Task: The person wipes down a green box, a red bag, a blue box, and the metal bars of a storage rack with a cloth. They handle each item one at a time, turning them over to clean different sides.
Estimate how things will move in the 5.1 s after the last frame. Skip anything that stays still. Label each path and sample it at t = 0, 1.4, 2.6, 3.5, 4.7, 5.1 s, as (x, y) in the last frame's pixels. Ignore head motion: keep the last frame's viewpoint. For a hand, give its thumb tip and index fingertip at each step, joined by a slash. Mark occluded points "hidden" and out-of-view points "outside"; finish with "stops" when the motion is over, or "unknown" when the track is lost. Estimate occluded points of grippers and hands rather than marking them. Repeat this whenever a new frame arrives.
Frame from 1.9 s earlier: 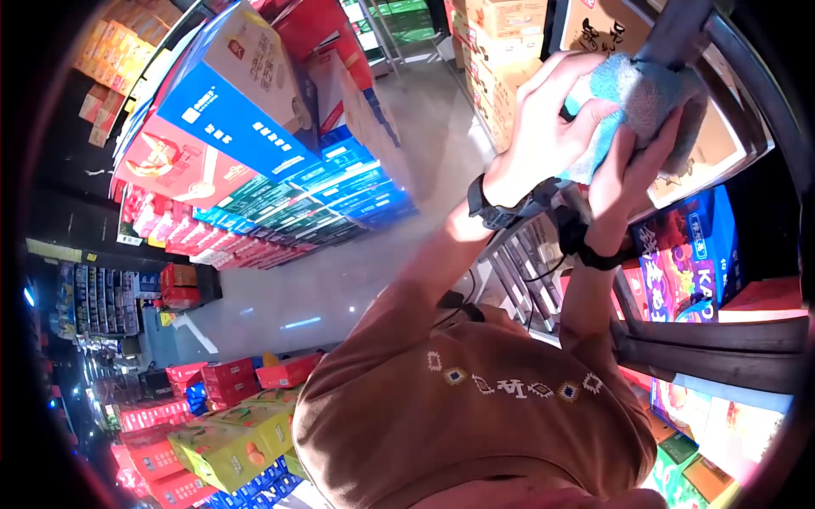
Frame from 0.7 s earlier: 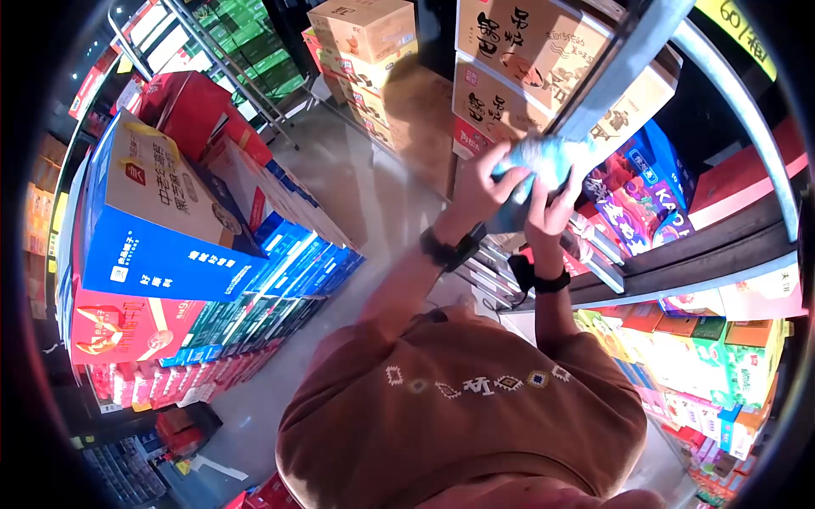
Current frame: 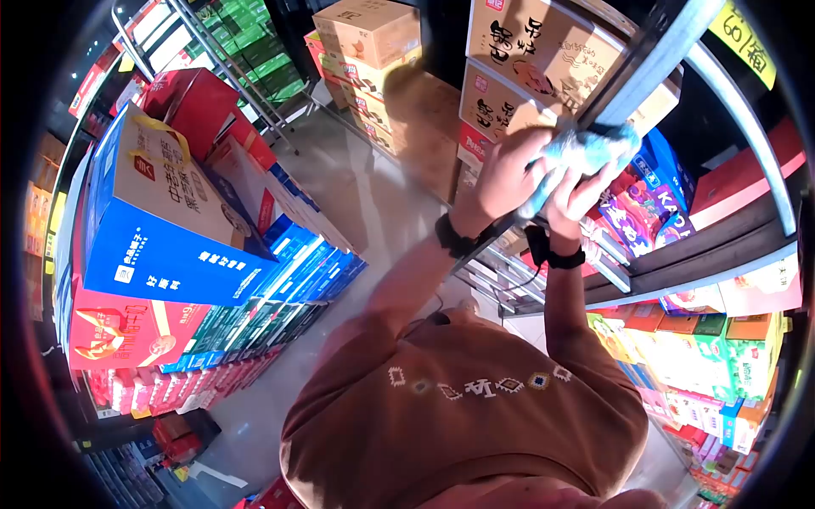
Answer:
blue and white striped cloth: (581, 153) (199, 251) (141, 220) (151, 200) (183, 168) (157, 148)
left hand: (546, 156)/(552, 136) (190, 295)/(174, 283) (132, 280)/(107, 251) (171, 224)/(156, 208) (208, 197)/(188, 176) (184, 168)/(168, 149)
right hand: (569, 163)/(610, 152) (219, 261)/(217, 252) (184, 212)/(162, 196) (166, 203)/(146, 198) (193, 201)/(171, 169) (163, 163)/(148, 132)

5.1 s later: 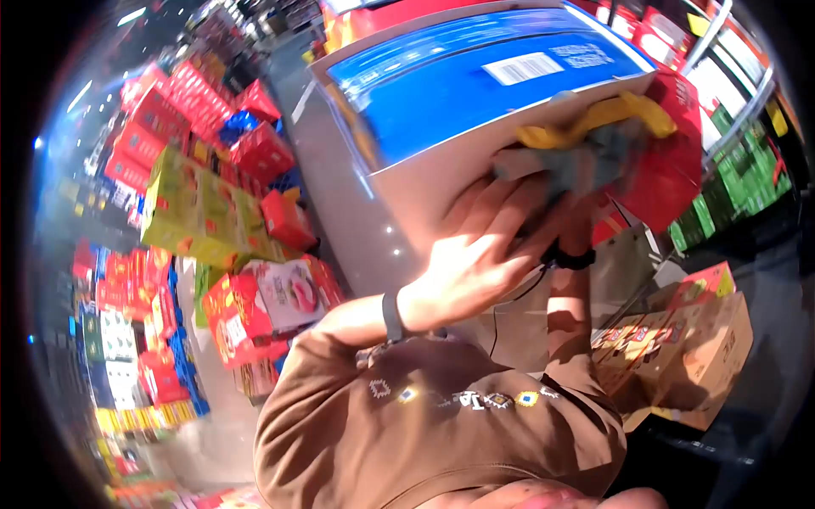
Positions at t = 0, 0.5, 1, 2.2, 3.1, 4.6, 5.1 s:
blue and white striped cloth: (573, 162) (454, 253) (449, 190) (432, 253) (427, 253) (383, 182) (400, 203)
left hand: (525, 228)/(557, 203) (403, 260)/(400, 259) (382, 202)/(374, 164) (399, 234)/(403, 223) (396, 231)/(397, 219) (370, 183)/(356, 152) (373, 188)/(368, 173)
right hand: (551, 170)/(609, 127) (461, 272)/(475, 241) (462, 252)/(489, 218) (436, 266)/(447, 253) (433, 265)/(441, 252) (388, 193)/(396, 175) (404, 218)/(401, 208)

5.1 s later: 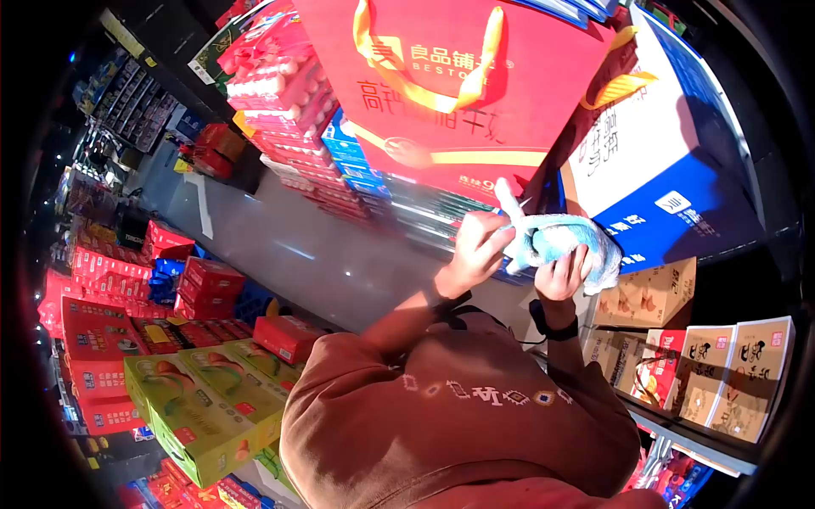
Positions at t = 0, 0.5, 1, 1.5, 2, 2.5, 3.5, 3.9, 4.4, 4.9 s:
blue and white striped cloth: (558, 239) (463, 156) (434, 43) (449, 141) (386, 53) (402, 136) (374, 134) (354, 87) (392, 132) (382, 73)
left hand: (502, 243)/(512, 231) (411, 165)/(415, 149) (385, 72)/(377, 22) (401, 152)/(387, 113) (368, 67)/(330, 28) (367, 152)/(356, 119) (345, 147)/(343, 113) (328, 112)/(336, 68) (364, 141)/(363, 104) (356, 87)/(320, 49)
right hand: (549, 251)/(563, 243) (451, 176)/(463, 161) (440, 65)/(454, 38) (442, 162)/(446, 141) (405, 79)/(420, 45) (398, 161)/(408, 144) (377, 151)/(386, 140) (355, 106)/(358, 85) (380, 148)/(380, 131) (383, 95)/(388, 76)

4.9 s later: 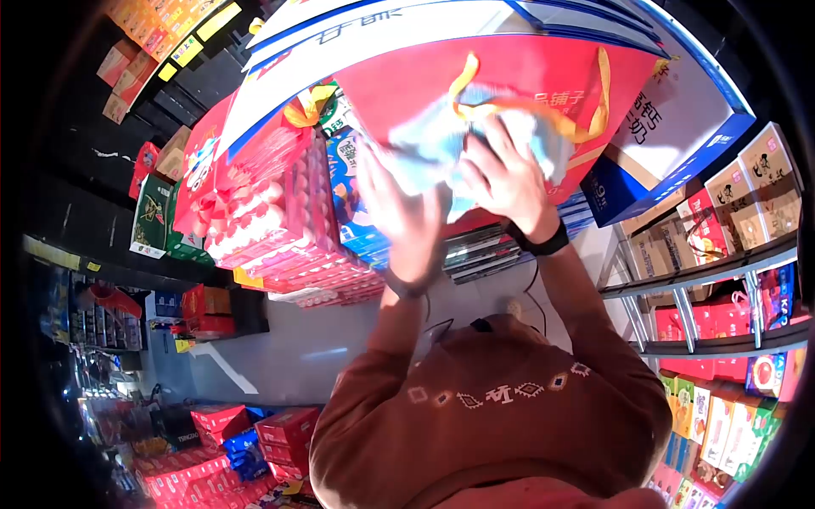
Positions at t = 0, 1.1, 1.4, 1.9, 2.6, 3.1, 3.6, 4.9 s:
blue and white striped cloth: (458, 143) (607, 99) (583, 140) (579, 149) (554, 177) (546, 139) (480, 196) (447, 208)
left hand: (430, 171)/(367, 144) (577, 130)/(568, 102) (553, 167)/(552, 132) (548, 176)/(551, 136) (540, 200)/(524, 171) (513, 167)/(489, 130) (450, 224)/(413, 202) (429, 232)/(404, 199)
right hand: (462, 166)/(462, 143) (607, 112)/(638, 88) (579, 155)/(609, 125) (579, 162)/(612, 130) (557, 183)/(585, 160) (542, 146)/(572, 115) (482, 214)/(487, 191) (452, 220)/(449, 198)

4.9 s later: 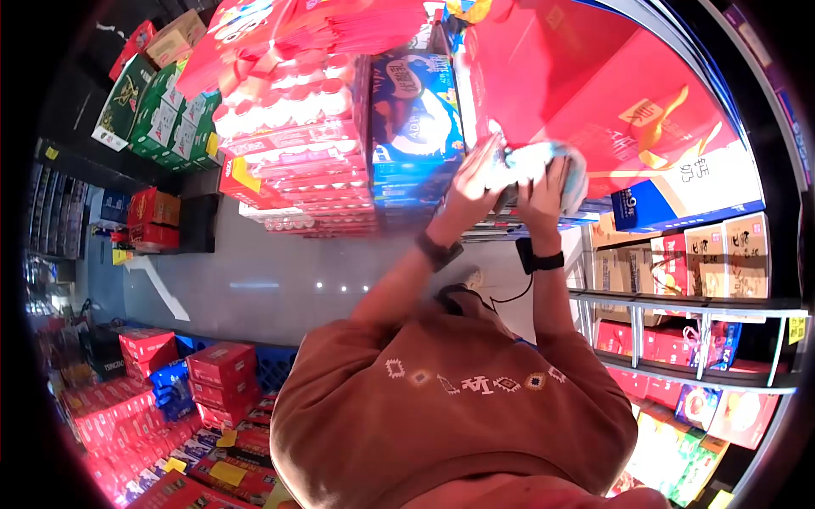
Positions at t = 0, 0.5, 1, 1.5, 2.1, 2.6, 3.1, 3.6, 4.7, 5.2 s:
blue and white striped cloth: (532, 165) (622, 108) (563, 167) (633, 108) (586, 158) (609, 125) (560, 154) (614, 98) (616, 97) (541, 165)
left hand: (505, 180)/(495, 140) (581, 122)/(566, 54) (535, 169)/(506, 127) (586, 103)/(565, 45) (555, 155)/(522, 117) (573, 121)/(543, 70) (533, 162)/(511, 119) (581, 104)/(575, 29) (579, 111)/(579, 31) (509, 166)/(506, 122)
right hand: (525, 178)/(538, 157) (603, 122)/(637, 96) (551, 186)/(561, 165) (634, 139)/(657, 113) (601, 175)/(601, 157) (617, 154)/(624, 128) (553, 173)/(561, 155) (610, 115)/(647, 93) (601, 115)/(634, 90) (521, 185)/(544, 160)

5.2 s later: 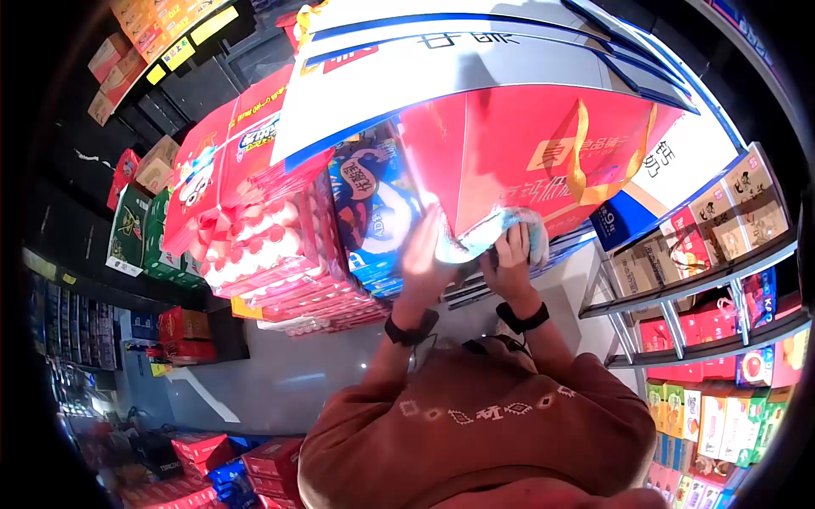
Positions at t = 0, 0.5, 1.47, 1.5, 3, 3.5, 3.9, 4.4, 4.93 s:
blue and white striped cloth: (490, 233) (515, 145) (512, 156) (515, 154) (505, 224) (548, 147) (512, 215) (616, 166) (604, 186)
left hand: (457, 248)/(437, 210) (479, 176)/(434, 100) (474, 188)/(439, 131) (475, 183)/(439, 126) (470, 242)/(444, 214) (487, 172)/(419, 141) (482, 226)/(439, 213) (563, 193)/(557, 172) (578, 209)/(578, 185)
right hand: (483, 254)/(494, 225) (506, 175)/(537, 128) (501, 187)/(524, 145) (503, 183)/(527, 140) (497, 243)/(500, 222) (541, 168)/(555, 130) (509, 235)/(507, 207) (617, 184)/(627, 155) (604, 199)/(625, 173)

